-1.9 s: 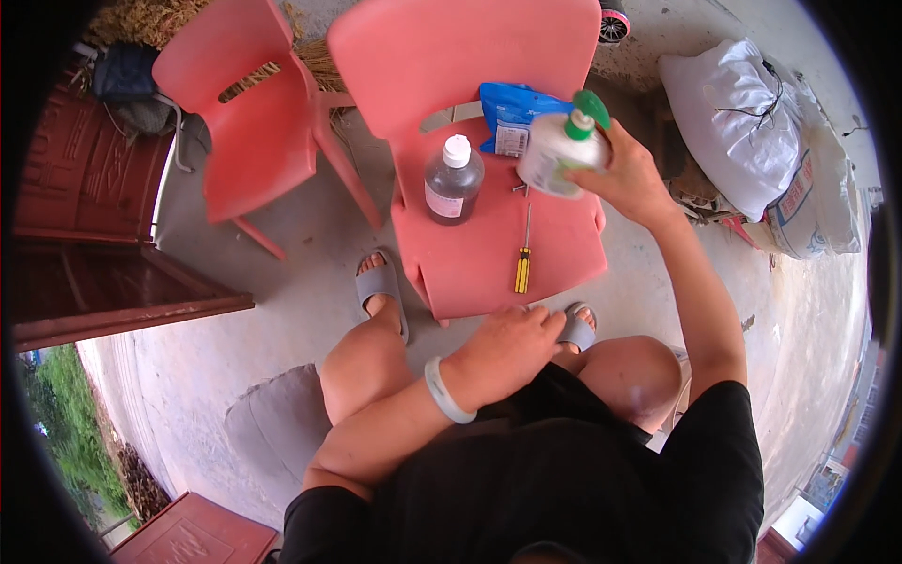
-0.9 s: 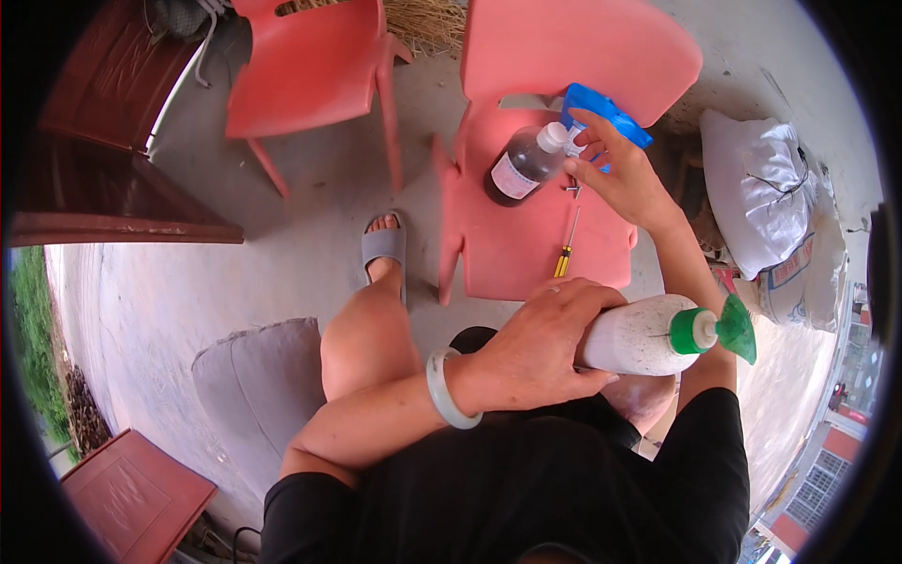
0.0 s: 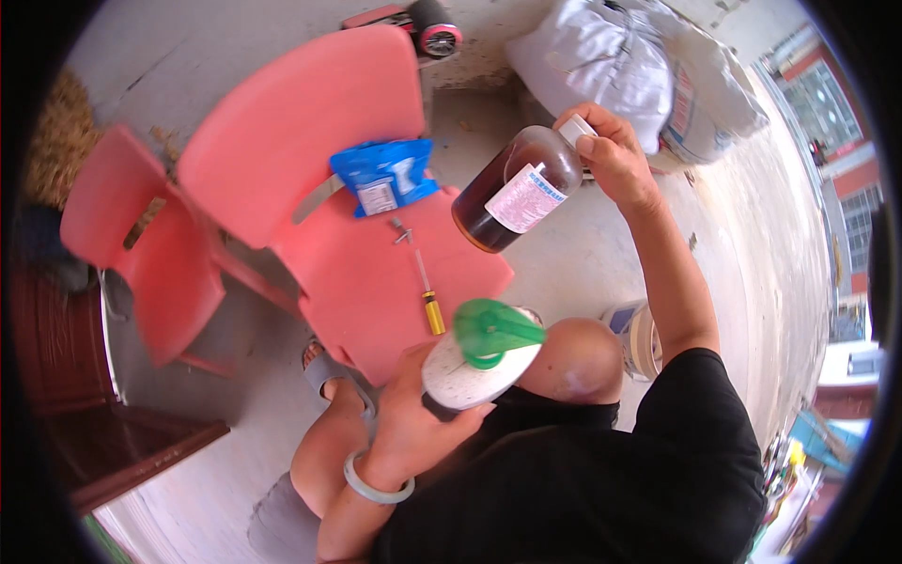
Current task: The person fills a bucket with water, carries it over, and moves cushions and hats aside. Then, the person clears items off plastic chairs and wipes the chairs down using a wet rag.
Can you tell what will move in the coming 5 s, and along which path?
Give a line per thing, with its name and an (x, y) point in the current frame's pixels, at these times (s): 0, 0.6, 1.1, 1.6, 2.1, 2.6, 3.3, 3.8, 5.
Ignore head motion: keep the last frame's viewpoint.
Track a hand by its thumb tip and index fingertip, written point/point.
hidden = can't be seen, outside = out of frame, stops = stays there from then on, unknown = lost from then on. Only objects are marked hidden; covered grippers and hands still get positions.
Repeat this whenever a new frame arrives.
white pump bottle with green top: (476, 361) (447, 331) (437, 326) (434, 326) (435, 329) (435, 326) (419, 324) (394, 315) (393, 357)
clear bottle of brown liquid: (519, 188) (599, 212) (595, 214) (596, 218) (629, 230) (645, 210) (532, 181) (467, 141) (321, 41)
left hand: (484, 401)/(451, 341) (462, 378)/(441, 330) (450, 373)/(430, 324) (447, 371)/(424, 321) (448, 374)/(425, 320) (444, 369)/(422, 320) (437, 356)/(419, 308) (413, 323)/(393, 301) (392, 361)/(363, 319)
right hand: (579, 138)/(560, 129) (627, 156)/(608, 150) (619, 150)/(593, 147) (610, 144)/(594, 148) (669, 179)/(632, 162) (701, 191)/(673, 162) (531, 179)/(531, 167) (459, 143)/(457, 134) (311, 46)/(318, 39)

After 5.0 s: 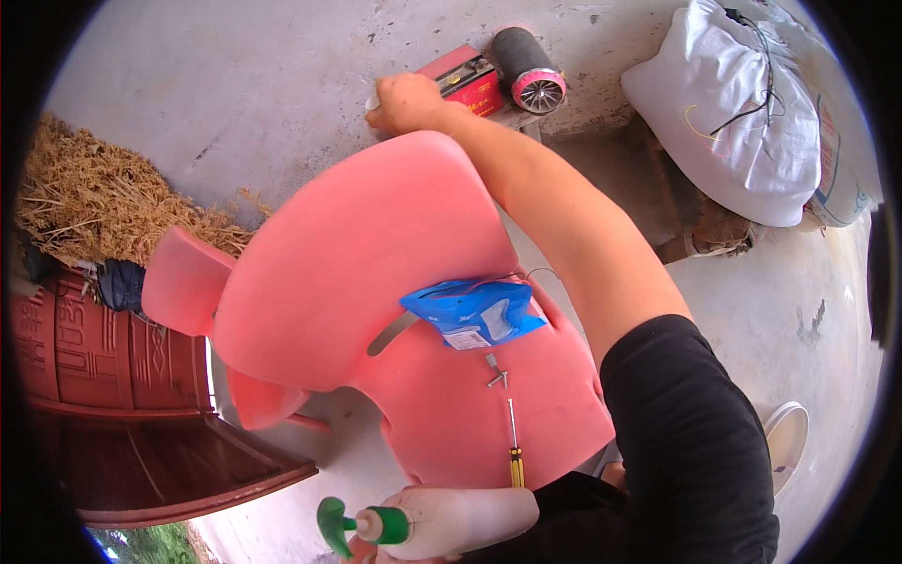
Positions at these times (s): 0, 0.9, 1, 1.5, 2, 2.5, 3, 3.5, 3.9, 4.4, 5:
white pump bottle with green top: (451, 520) (443, 507) (442, 504) (466, 473) (557, 446) (441, 28) hidden hidden hidden hidden hidden
blue plastic pouch: (474, 312) (474, 312) (474, 312) (474, 312) (474, 312) (474, 312) (474, 312) (474, 312) (473, 315) (473, 415) (457, 476)
left hand: (446, 529)/(434, 472) (440, 560)/(426, 479) (443, 554)/(423, 476) (484, 514)/(463, 455) (498, 532)/(465, 462) (465, 553)/(445, 479) (468, 547)/(454, 486) (471, 538)/(452, 478) (487, 527)/(478, 477) (445, 501)/(391, 450) (471, 502)/(415, 453)
right hand: (376, 113)/(386, 100) (407, 83)/(422, 77) (426, 81)/(434, 75) (539, 503)/(504, 434) (596, 487)/(557, 399) (432, 42)/(461, 18) (418, 40)/(452, 15) (557, 274)/(557, 261) (512, 310)/(520, 302) (550, 382)/(528, 383) (531, 432)/(502, 428)

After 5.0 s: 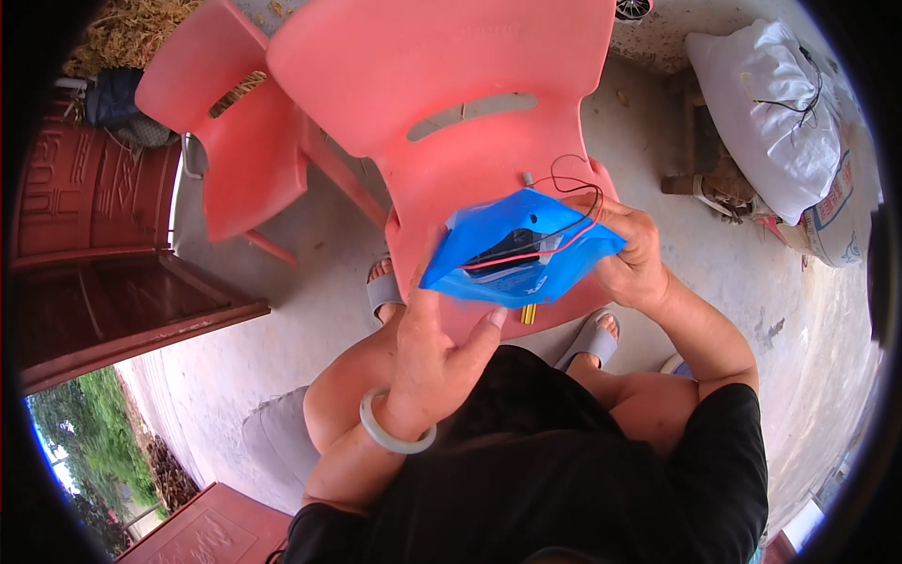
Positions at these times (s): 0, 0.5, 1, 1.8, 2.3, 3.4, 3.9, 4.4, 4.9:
blue plastic pouch: (520, 250) (510, 275) (504, 291) (484, 283) (468, 285) (477, 278) (489, 270) stops
left hand: (498, 313)/(452, 234) (443, 309)/(436, 273) (429, 317)/(437, 300) (434, 306)/(436, 292) (446, 306)/(439, 274) (466, 295)/(459, 261) (461, 282)/(475, 276) (453, 268)/(445, 271) (458, 275)/(451, 267)
right hand: (580, 239)/(557, 223) (561, 269)/(544, 239) (583, 208)/(550, 224) (560, 256)/(559, 246) (519, 273)/(514, 264) (531, 278)/(531, 271) (521, 272)/(506, 263) (508, 279)/(489, 247) (514, 258)/(511, 254)

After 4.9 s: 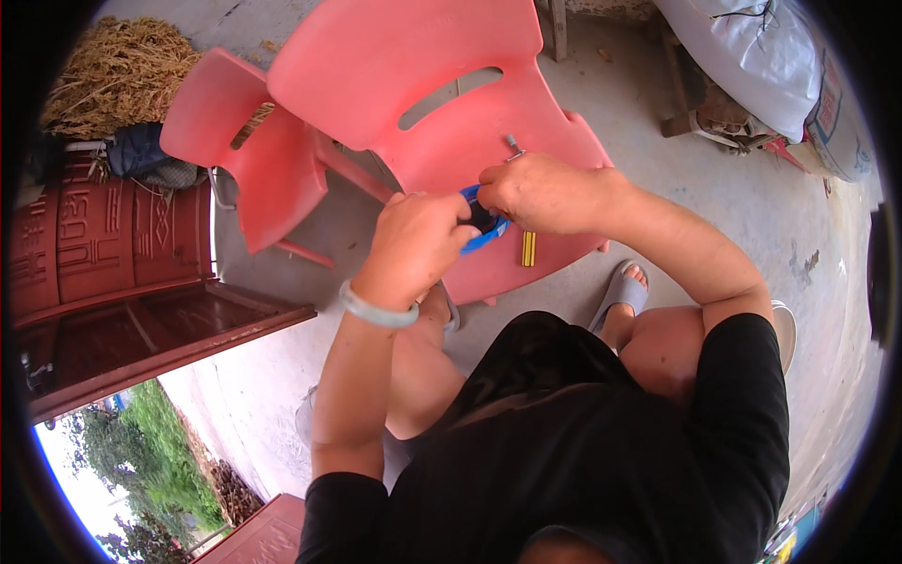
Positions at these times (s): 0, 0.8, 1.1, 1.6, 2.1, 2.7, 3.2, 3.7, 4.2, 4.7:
blue plastic pouch: (481, 219) (470, 203) (465, 205) (442, 206) (430, 210) (426, 212) (422, 213) (419, 216) (429, 212) (454, 219)
yellow-handled screwdriver: (528, 247) (528, 247) (528, 247) (518, 246) (500, 123) (514, 107) (498, 119) (503, 114) (491, 149) (471, 146)
left hand: (461, 234)/(454, 228) (419, 203)/(418, 198) (412, 205)/(411, 200) (392, 213)/(398, 209) (376, 219)/(381, 216) (372, 223)/(377, 221) (370, 225)/(375, 225) (367, 226)/(371, 226) (378, 219)/(383, 217) (404, 227)/(408, 220)
right hand: (507, 209)/(504, 206) (502, 149)/(489, 136) (552, 229)/(544, 224) (547, 238)/(537, 233) (515, 143)/(516, 131) (519, 117)/(514, 121) (513, 140)/(513, 123) (506, 138)/(512, 142) (509, 155)/(505, 147) (501, 158)/(499, 146)

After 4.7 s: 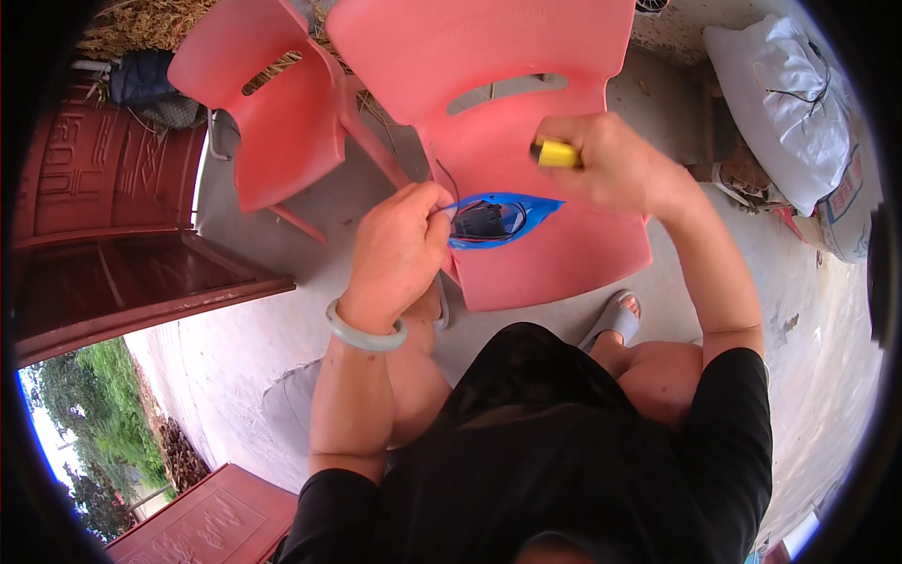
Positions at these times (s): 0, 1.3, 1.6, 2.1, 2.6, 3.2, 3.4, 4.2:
blue plastic pouch: (496, 220) (495, 216) (481, 213) (472, 213) (508, 231) outside outside outside
yellow-handled screwdriver: (558, 154) (560, 122) (512, 162) (510, 198) (543, 205) hidden hidden hidden
left hand: (441, 216)/(446, 210) (443, 213)/(445, 207) (438, 211)/(441, 203) (425, 210)/(425, 206) (435, 197)/(441, 191) (460, 235)/(457, 199) (455, 239)/(452, 202) (455, 251)/(453, 212)
right hand: (560, 169)/(559, 157) (569, 124)/(525, 122) (511, 180)/(497, 173) (513, 239)/(492, 168) (536, 226)/(536, 216) outside outside outside

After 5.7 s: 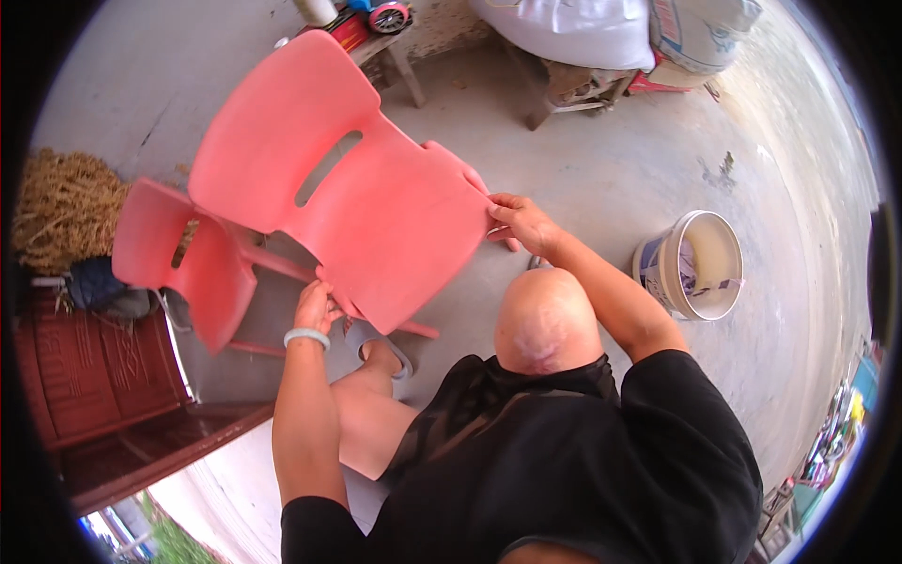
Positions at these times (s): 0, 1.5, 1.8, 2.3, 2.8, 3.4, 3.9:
red plastic chair: (352, 183) (413, 170) (424, 177) (461, 204) (471, 176) stops
left hand: (333, 281)/(341, 274) (338, 216)/(364, 223) (324, 231)/(342, 229) (331, 224)/(350, 230) (287, 450)/(286, 441) (341, 308)/(342, 297) (380, 290)/(395, 289)
right hand: (494, 203)/(485, 200) (615, 402)/(615, 398) (655, 394)/(654, 391) (643, 404)/(642, 400) (655, 415)/(654, 411) (689, 326)/(691, 315) (649, 286)/(659, 262)

